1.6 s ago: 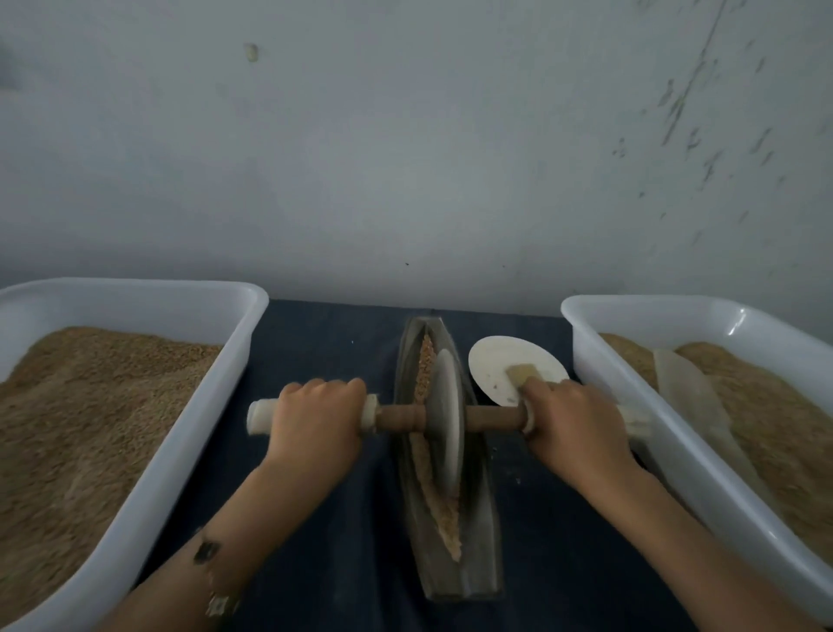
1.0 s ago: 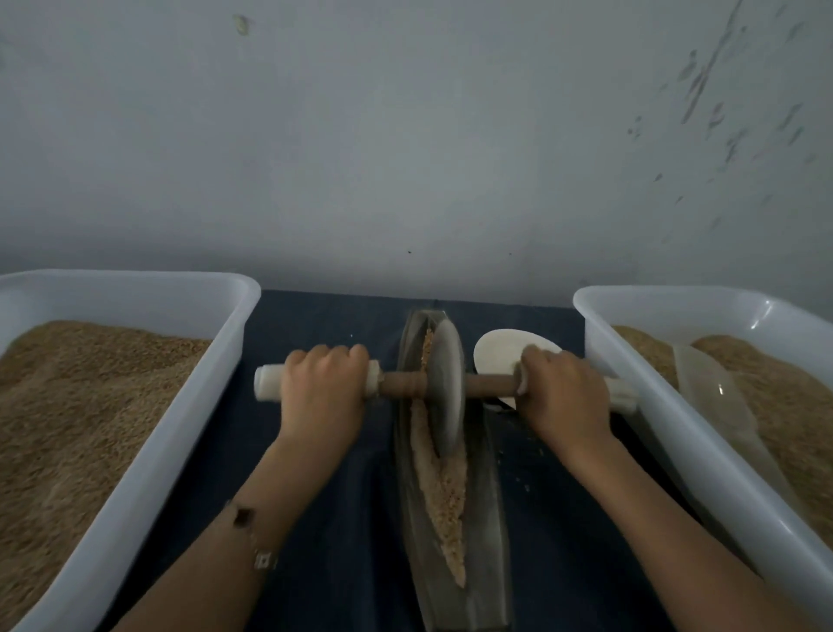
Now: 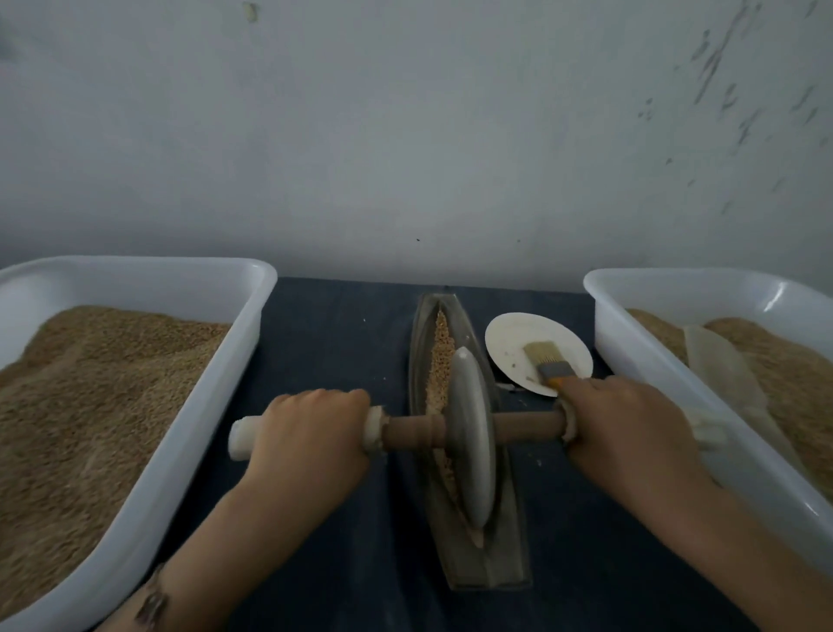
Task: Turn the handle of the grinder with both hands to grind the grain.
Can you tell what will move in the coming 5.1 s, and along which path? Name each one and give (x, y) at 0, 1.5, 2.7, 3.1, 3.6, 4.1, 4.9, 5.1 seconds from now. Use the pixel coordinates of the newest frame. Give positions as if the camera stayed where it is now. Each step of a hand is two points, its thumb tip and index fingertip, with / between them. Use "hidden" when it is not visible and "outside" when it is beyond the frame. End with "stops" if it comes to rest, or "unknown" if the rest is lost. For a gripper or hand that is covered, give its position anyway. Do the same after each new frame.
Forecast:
metal grinding wheel with wooden handle: (471, 431) (460, 350) (465, 388) (451, 321) (465, 390) (454, 372) (468, 417) (471, 416)
left hand: (357, 419)/(351, 424) (378, 351)/(370, 350) (369, 390)/(359, 392) (379, 326)/(373, 323) (374, 384)/(365, 381) (366, 374)/(362, 375) (359, 424)/(355, 419) (362, 414)/(357, 417)
right hand: (584, 441)/(573, 418) (536, 353)/(532, 350) (542, 389)/(547, 387) (527, 328)/(526, 318) (563, 385)/(568, 388) (543, 366)/(548, 361) (581, 415)/(580, 407) (581, 422)/(580, 410)

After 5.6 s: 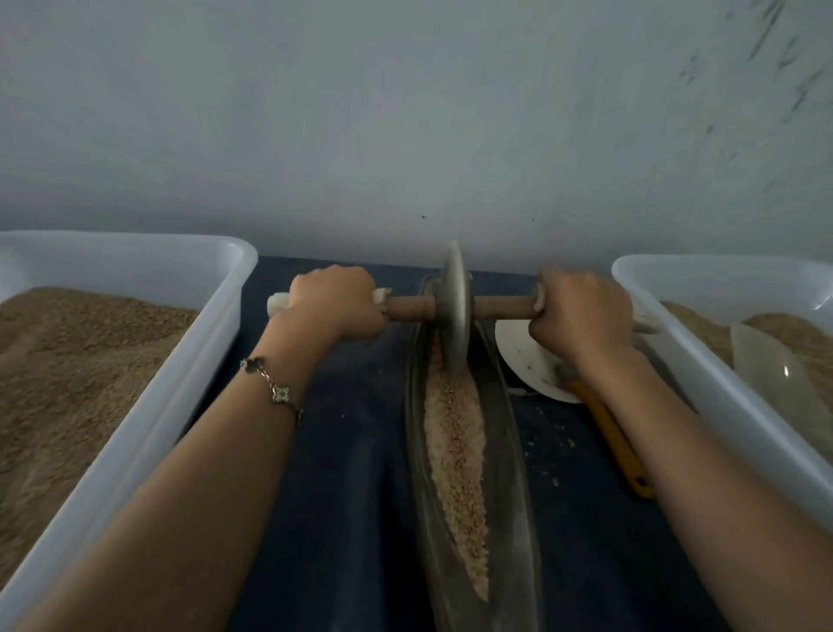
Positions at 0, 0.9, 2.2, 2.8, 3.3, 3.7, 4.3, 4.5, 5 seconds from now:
metal grinding wheel with wooden handle: (454, 308) (477, 413) (455, 390) (463, 402) (472, 425) (458, 326) (504, 462) (481, 420) (451, 304)
left hand: (367, 328)/(362, 316) (368, 400)/(358, 403) (357, 392)/(349, 399) (354, 402)/(343, 405) (343, 415)/(340, 421) (368, 320)/(362, 316) (379, 432)/(374, 431) (377, 403)/(371, 400) (377, 301)/(375, 302)
right hand: (552, 311)/(552, 302) (583, 431)/(577, 414) (571, 391)/(578, 383) (582, 401)/(596, 405) (601, 432)/(607, 420) (561, 327)/(559, 324) (580, 496)/(595, 478) (561, 455)/(570, 432) (531, 302)/(531, 289)

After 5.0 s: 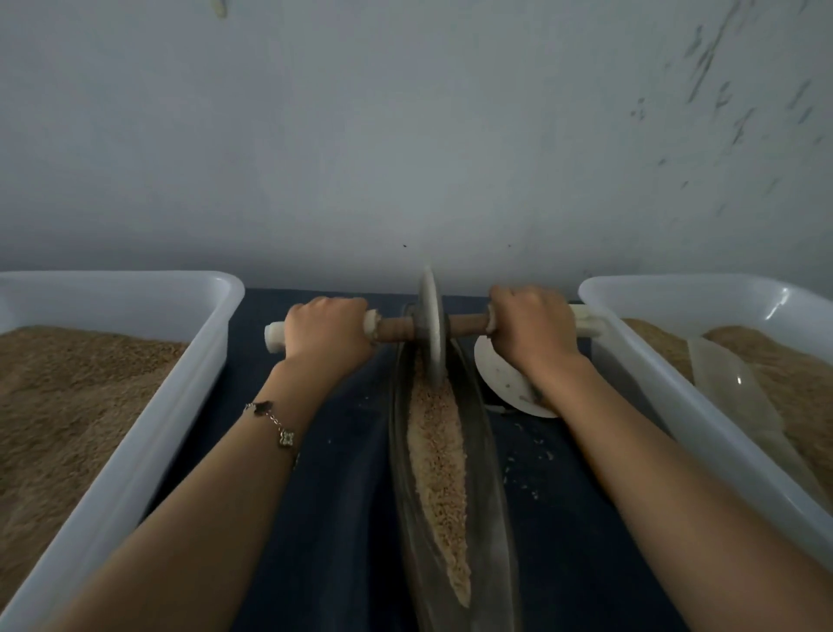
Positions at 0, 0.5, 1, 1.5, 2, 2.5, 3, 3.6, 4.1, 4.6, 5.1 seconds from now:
metal grinding wheel with wooden handle: (431, 327) (449, 478) (442, 362) (442, 404) (446, 446) (435, 333) (476, 477) (431, 365) (442, 440) (441, 433) (438, 346)
left hand: (361, 327)/(358, 328) (327, 477)/(315, 490) (357, 359)/(354, 357) (348, 412)/(344, 417) (345, 453)/(335, 452) (360, 334)/(359, 334) (361, 453)/(356, 451) (355, 371)/(356, 374) (347, 443)/(345, 445) (346, 437)/(345, 437) (366, 337)/(361, 337)
right hand: (506, 323)/(505, 311) (568, 479)/(560, 459) (512, 355)/(516, 350) (516, 413)/(518, 402) (541, 445)/(541, 432) (521, 337)/(511, 333) (567, 501)/(576, 494) (506, 352)/(504, 345) (539, 434)/(537, 431) (531, 427)/(530, 425) (511, 338)/(505, 334)

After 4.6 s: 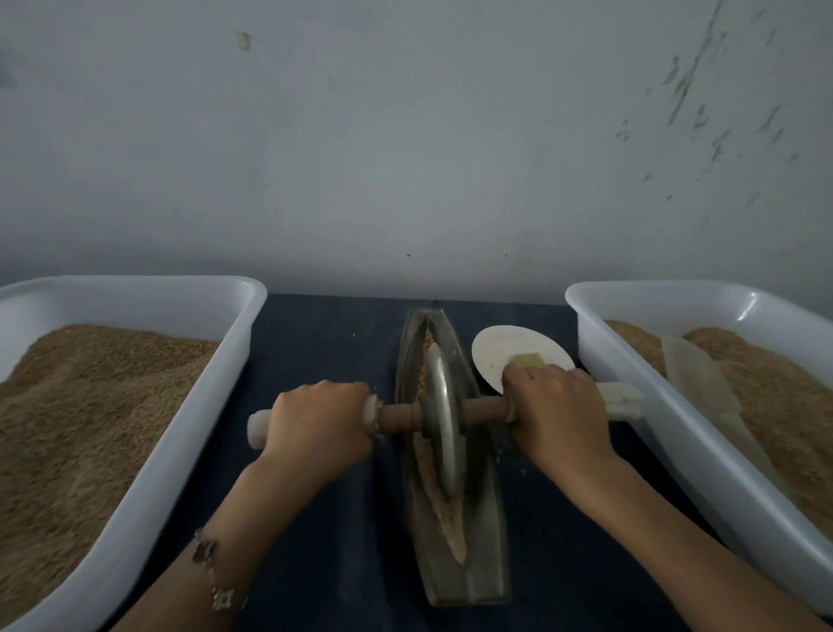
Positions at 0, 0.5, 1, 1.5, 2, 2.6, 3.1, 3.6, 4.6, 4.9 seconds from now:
metal grinding wheel with wooden handle: (441, 416) (439, 342) (472, 462) (436, 334) (442, 392) (443, 361) (438, 369) (446, 443) (453, 425) (456, 440)
left hand: (359, 419)/(358, 418) (375, 335)/(371, 335) (368, 467)/(366, 449) (369, 329)/(369, 329) (366, 390)/(363, 393) (372, 353)/(370, 350) (368, 371)/(361, 371) (352, 445)/(339, 452) (365, 414)/(367, 409) (361, 429)/(362, 426)
right hand: (520, 413)/(519, 408) (505, 337)/(499, 333) (556, 506)/(540, 473) (512, 325)/(504, 325) (516, 383)/(516, 388) (508, 361)/(508, 360) (514, 379)/(516, 370) (551, 447)/(546, 423) (548, 430)/(539, 413) (561, 462)/(558, 444)

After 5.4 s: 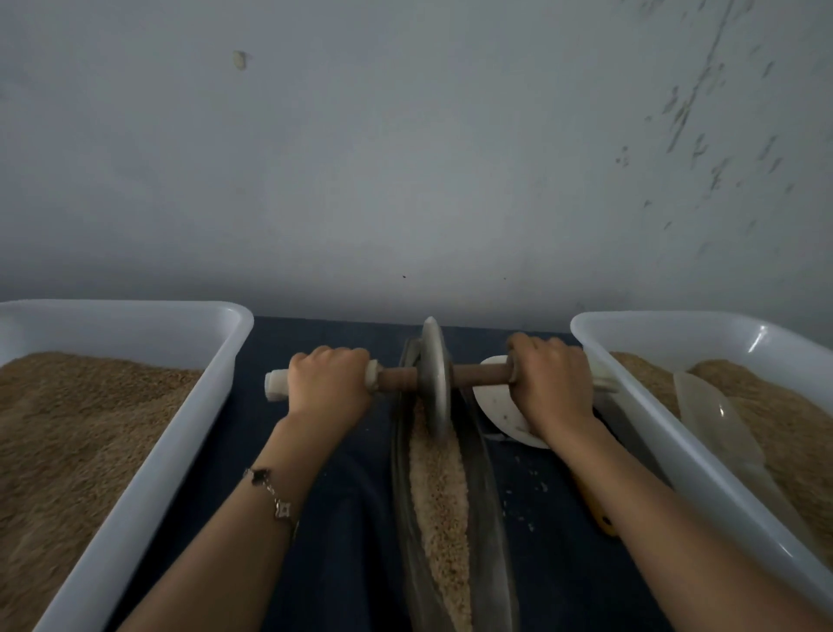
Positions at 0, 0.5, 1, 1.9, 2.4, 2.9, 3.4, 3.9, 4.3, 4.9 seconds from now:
metal grinding wheel with wooden handle: (433, 377) (457, 495) (433, 391) (455, 503) (432, 387) (452, 522) (434, 399) (443, 468) (456, 481) (430, 410)
left hand: (359, 375)/(358, 374) (362, 488)/(358, 485) (363, 393)/(360, 393) (355, 487)/(343, 493) (361, 385)/(360, 386) (341, 551)/(333, 537) (361, 391)/(358, 387) (345, 474)/(341, 476) (351, 470)/(345, 472) (343, 417)/(341, 420)
right hand: (530, 368)/(521, 367) (559, 513)/(537, 446) (500, 387)/(504, 375) (570, 510)/(550, 435) (513, 378)/(500, 347) (558, 500)/(526, 456) (519, 408)/(512, 386) (537, 451)/(529, 451) (552, 487)/(538, 471) (533, 407)/(523, 401)

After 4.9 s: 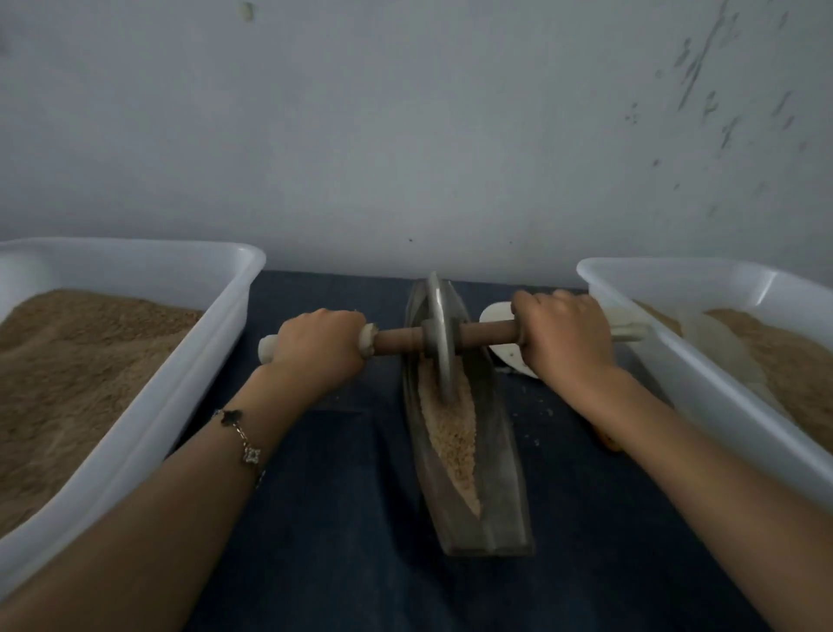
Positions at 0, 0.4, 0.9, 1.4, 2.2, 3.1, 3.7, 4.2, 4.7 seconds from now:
metal grinding wheel with wooden handle: (440, 337) (487, 413) (452, 336) (458, 345) (435, 323) (463, 379) (449, 338) (471, 398) (443, 316)
left hand: (355, 345)/(354, 346) (346, 413)/(336, 412) (363, 325)/(362, 321) (358, 340)/(358, 334) (350, 330)/(350, 332) (363, 360)/(362, 355) (363, 333)/(360, 330) (359, 377)/(354, 372) (360, 312)/(356, 313)
right hand: (540, 336)/(530, 328) (589, 417)/(567, 387) (526, 330)/(521, 321) (547, 349)/(544, 344) (530, 314)/(515, 291) (554, 410)/(550, 385) (532, 352)/(530, 345) (580, 429)/(575, 409) (543, 316)/(535, 316)

